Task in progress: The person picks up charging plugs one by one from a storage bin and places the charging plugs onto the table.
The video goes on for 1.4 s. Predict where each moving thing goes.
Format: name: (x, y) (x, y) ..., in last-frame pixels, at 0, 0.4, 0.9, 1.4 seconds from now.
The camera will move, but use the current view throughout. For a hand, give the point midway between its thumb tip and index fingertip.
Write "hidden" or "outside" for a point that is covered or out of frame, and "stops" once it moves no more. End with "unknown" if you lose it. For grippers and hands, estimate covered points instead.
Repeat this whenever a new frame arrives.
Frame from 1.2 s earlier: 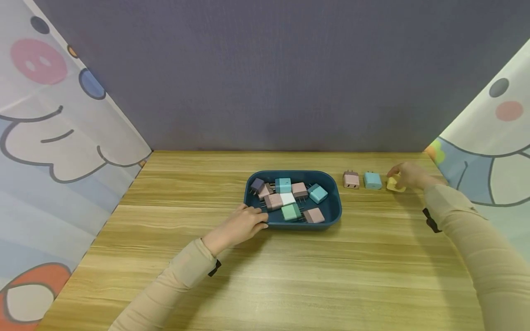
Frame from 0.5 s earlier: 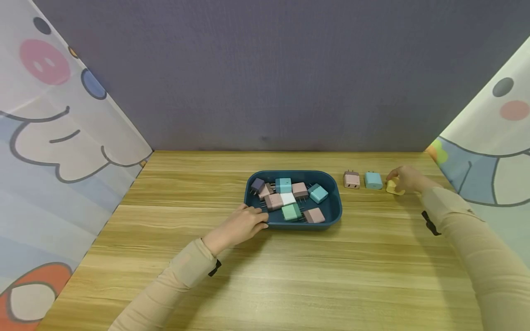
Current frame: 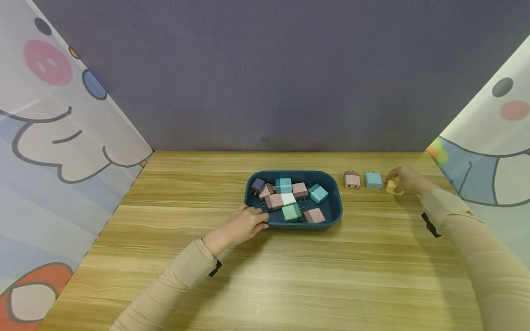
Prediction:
right hand: (398, 188) (398, 187) (396, 178) (386, 175)

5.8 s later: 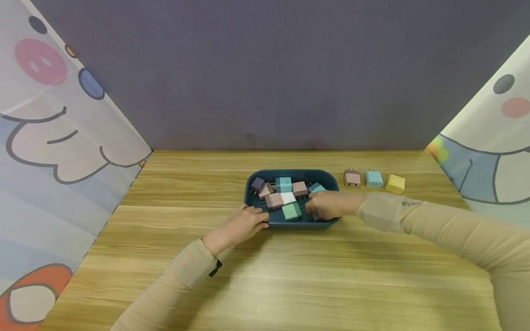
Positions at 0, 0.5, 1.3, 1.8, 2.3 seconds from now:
pink charging plug: (316, 215) (318, 208) (322, 195) (331, 184) (344, 173)
right hand: (314, 219) (318, 214) (326, 202) (335, 189) (347, 178)

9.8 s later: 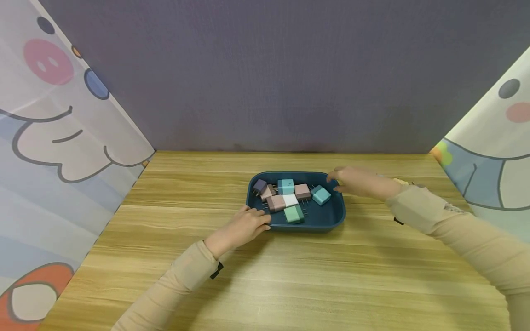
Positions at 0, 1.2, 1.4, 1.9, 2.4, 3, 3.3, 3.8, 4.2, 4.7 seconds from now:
mint green charging plug: (294, 214) (294, 214) (292, 215) (293, 216) (292, 216) (294, 216) (296, 215) (299, 211) (303, 208) (307, 202)
right hand: (334, 189) (296, 217) (293, 219) (291, 222) (291, 222) (291, 222) (295, 220) (299, 217) (302, 213) (307, 208)

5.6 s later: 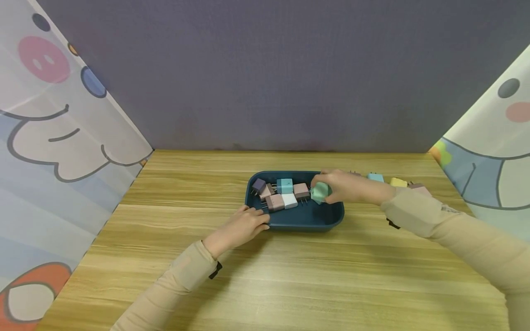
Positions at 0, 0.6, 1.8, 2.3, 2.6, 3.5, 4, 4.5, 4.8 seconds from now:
mint green charging plug: (320, 192) (334, 185) (355, 188) (354, 194) (353, 196) (351, 201) stops
right hand: (320, 197) (334, 189) (356, 191) (356, 197) (355, 199) (353, 203) stops

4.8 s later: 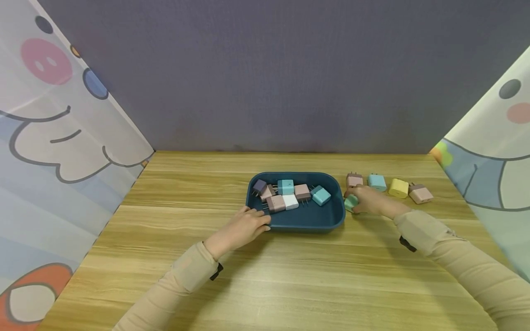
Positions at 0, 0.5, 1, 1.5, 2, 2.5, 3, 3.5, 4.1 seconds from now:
right hand: (352, 206) (351, 206) (352, 202) (348, 193) (341, 188) (327, 190) (319, 192) (314, 193) (315, 197)

